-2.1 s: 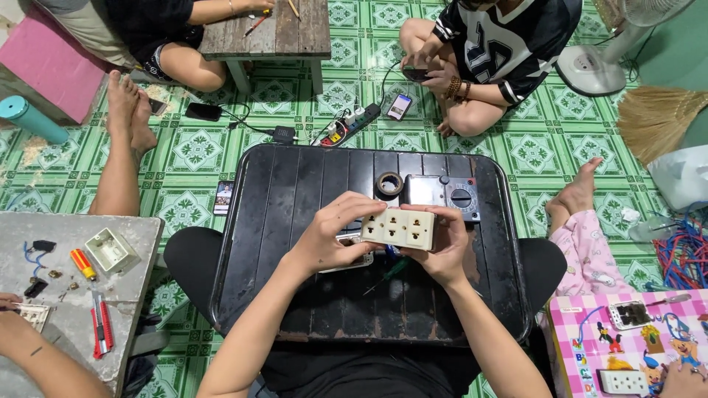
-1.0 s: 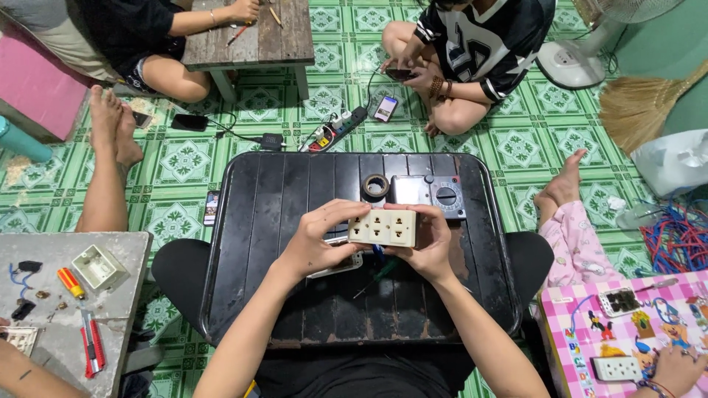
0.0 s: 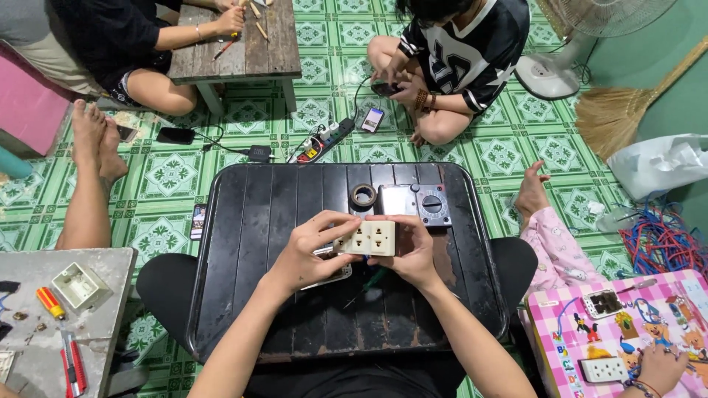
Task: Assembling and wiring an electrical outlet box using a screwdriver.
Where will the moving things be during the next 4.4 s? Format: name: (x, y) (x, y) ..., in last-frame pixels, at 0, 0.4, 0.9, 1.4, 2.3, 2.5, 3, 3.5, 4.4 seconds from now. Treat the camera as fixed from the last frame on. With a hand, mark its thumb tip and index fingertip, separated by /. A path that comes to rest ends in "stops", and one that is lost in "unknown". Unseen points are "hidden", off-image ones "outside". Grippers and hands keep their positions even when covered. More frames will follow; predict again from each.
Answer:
cream three-socket outlet cover: (366, 238) (366, 234) (364, 226) (365, 227) (353, 238) (351, 241) (351, 238) (324, 222) (333, 229)
left hand: (358, 249)/(361, 221) (357, 243)/(361, 218) (356, 236)/(359, 215) (355, 235)/(360, 214) (360, 246)/(357, 216) (366, 258)/(357, 219) (365, 259)/(354, 217) (350, 250)/(338, 204) (344, 245)/(349, 216)
right hand: (363, 262)/(387, 217) (365, 256)/(386, 208) (375, 243)/(391, 193) (377, 241)/(389, 191) (360, 260)/(370, 213) (364, 262)/(371, 218) (365, 259)/(375, 220) (376, 245)/(380, 220) (380, 234)/(378, 233)

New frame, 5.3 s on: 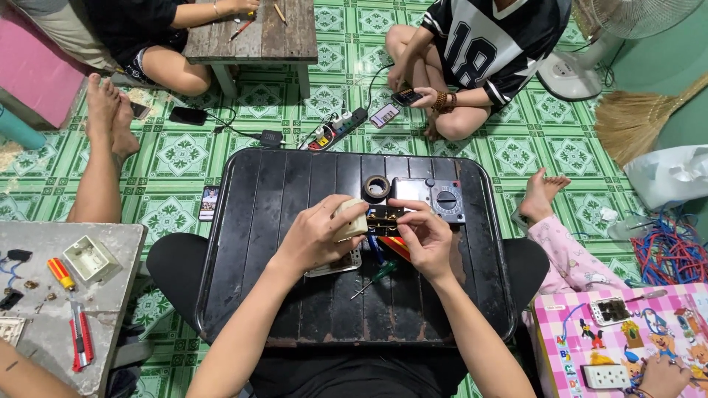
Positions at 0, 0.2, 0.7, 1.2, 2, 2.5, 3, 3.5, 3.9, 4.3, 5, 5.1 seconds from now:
cream three-socket outlet cover: (351, 219) (352, 219) (354, 218) (353, 220) (352, 218) (350, 216) (366, 231) (371, 234) (373, 235) (377, 232) stops
black outlet base with blue wires: (385, 220) (385, 220) (387, 220) (386, 220) (385, 218) (390, 217) (391, 232) (393, 232) (394, 233) hidden hidden hidden
left hand: (361, 232)/(369, 206) (361, 234)/(370, 206) (362, 232)/(371, 206) (362, 234)/(371, 206) (363, 233)/(368, 204) (371, 237)/(370, 202) (379, 245)/(378, 213) (383, 248)/(383, 221) (382, 243)/(387, 219) (385, 244)/(389, 217) (385, 237)/(389, 207) (385, 239)/(389, 208)
right hand: (399, 222)/(396, 221) (399, 222)/(398, 223) (399, 222)/(397, 223) (399, 221)/(399, 219) (400, 223)/(399, 218) (384, 234)/(407, 194) (372, 249)/(385, 210) (368, 252)/(385, 210) (370, 248)/(385, 211) (371, 247)/(388, 211) (376, 240)/(391, 205) (376, 241)/(392, 206)

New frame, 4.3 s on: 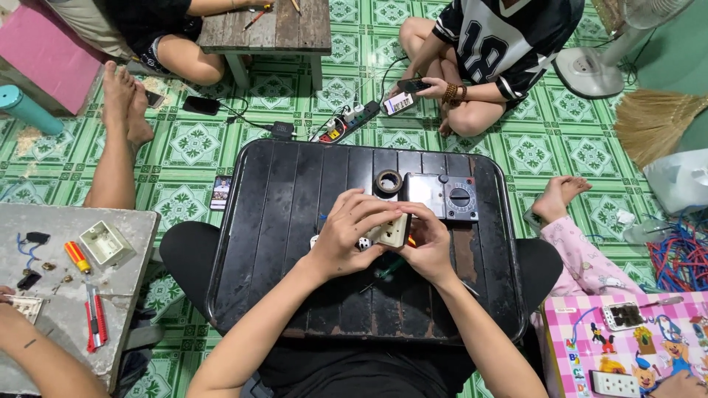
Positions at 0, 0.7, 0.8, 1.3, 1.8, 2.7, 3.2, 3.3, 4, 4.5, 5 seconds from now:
cream three-socket outlet cover: (388, 229) (388, 224) (388, 225) (400, 200) (397, 203) (395, 215) (398, 221) stops
left hand: (396, 241)/(401, 214) (396, 234)/(402, 204) (396, 236)/(401, 205) (382, 223)/(379, 183) (364, 206)/(378, 194) (383, 235)/(374, 192) (387, 244)/(381, 198) (388, 245)/(381, 199) (389, 246)/(383, 196) (379, 239)/(380, 200) (379, 240)/(380, 201)
right hand: (381, 243)/(400, 208) (386, 237)/(403, 201) (387, 237)/(403, 203) (399, 228)/(421, 191) (404, 223)/(418, 190) (396, 244)/(412, 199) (389, 246)/(402, 205) (389, 247)/(401, 206) (390, 246)/(401, 205) (392, 241)/(401, 204) (395, 240)/(402, 204)

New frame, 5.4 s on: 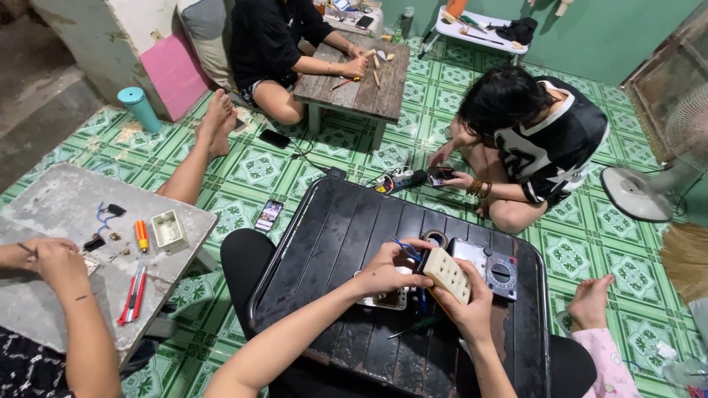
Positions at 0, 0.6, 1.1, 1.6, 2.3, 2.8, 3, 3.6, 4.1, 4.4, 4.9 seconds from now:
cream three-socket outlet cover: (447, 275) (479, 246) (467, 266) (462, 268) (444, 277) (438, 278) (441, 277) (435, 277) (431, 263) (432, 263) (379, 228)
black outlet base with blue wires: (424, 262) hidden hidden hidden (420, 263) (424, 271) (427, 270) (420, 267) (430, 247) (431, 245) hidden
left hand: (427, 287)/(434, 252) (226, 261)/(213, 244) outside (116, 309)/(67, 337) (428, 288)/(431, 247) (431, 299)/(433, 250) (436, 297)/(438, 252) (432, 291)/(437, 250) (422, 271)/(418, 229) (426, 274)/(420, 237) (381, 233)/(376, 224)
right hand: (436, 293)/(449, 263) (449, 280)/(459, 256) (456, 283)/(468, 258) (449, 287)/(464, 261) (426, 290)/(445, 260) (425, 294)/(446, 257) (429, 295)/(450, 258) (422, 295)/(446, 258) (436, 287)/(466, 258) (441, 285)/(460, 256) (440, 278)/(446, 273)

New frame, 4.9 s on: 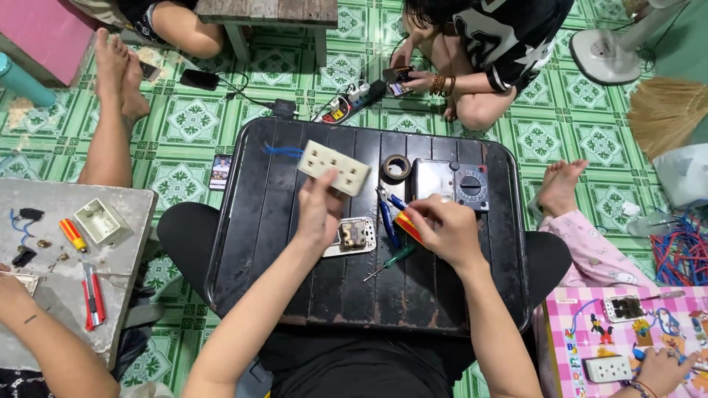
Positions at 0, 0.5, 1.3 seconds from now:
cream three-socket outlet cover: (333, 168) (346, 175) (334, 163)
red and yellow screwdriver: (412, 227) (427, 218) (475, 193)
left hand: (335, 174)/(329, 164) (351, 179)/(344, 165) (348, 176)/(305, 149)
right hand: (408, 210)/(414, 204) (415, 221)/(419, 203) (501, 184)/(518, 176)

